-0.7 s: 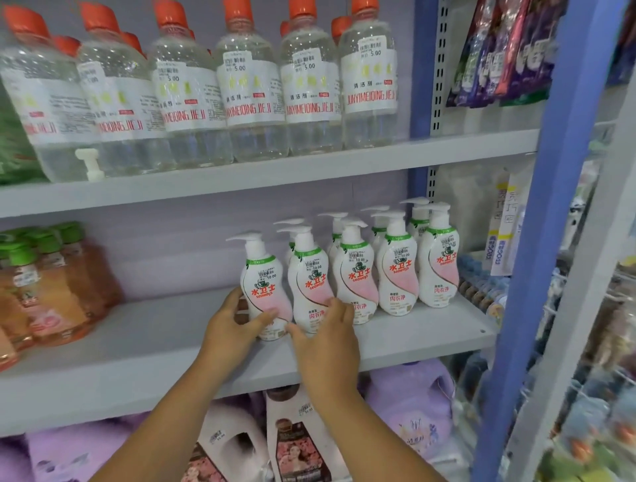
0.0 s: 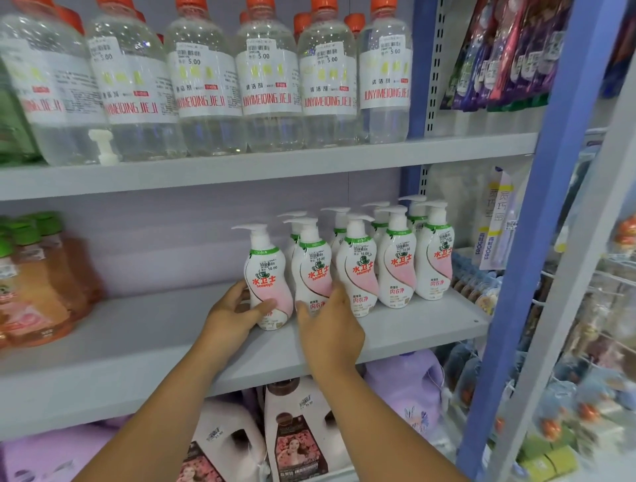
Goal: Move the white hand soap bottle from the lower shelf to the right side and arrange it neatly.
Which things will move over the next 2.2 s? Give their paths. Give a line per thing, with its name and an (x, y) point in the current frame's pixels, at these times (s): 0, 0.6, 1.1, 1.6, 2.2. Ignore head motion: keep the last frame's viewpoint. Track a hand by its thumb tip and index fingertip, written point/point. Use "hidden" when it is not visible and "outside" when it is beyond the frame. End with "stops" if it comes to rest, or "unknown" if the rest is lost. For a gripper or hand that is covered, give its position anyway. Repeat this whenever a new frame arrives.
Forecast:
right hand: (303, 296)/(339, 277) (359, 295)/(390, 276) (344, 294)/(374, 275) (390, 282)/(416, 262) (419, 268)/(435, 258)

